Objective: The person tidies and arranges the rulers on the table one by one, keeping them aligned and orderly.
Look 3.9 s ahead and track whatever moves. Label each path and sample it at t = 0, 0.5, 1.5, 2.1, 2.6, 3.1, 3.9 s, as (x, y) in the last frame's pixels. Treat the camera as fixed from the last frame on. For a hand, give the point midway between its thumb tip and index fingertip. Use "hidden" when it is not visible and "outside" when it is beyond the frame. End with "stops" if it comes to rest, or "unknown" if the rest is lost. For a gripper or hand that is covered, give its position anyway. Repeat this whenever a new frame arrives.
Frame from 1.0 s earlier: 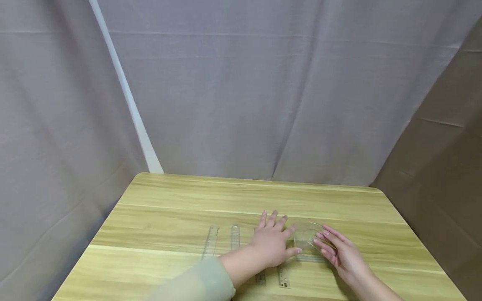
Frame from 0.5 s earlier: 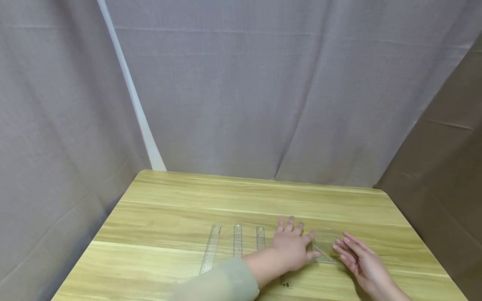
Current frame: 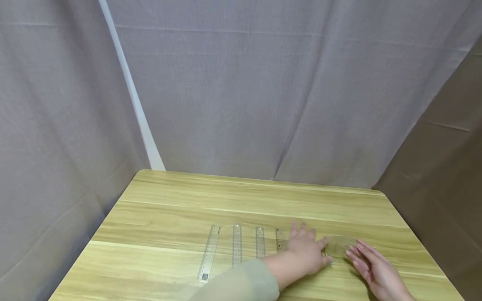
stack of clear plastic protractors: (341, 249) (348, 253) (351, 254) stops
right hand: (365, 242) (372, 247) (373, 251) (371, 255) (371, 256) stops

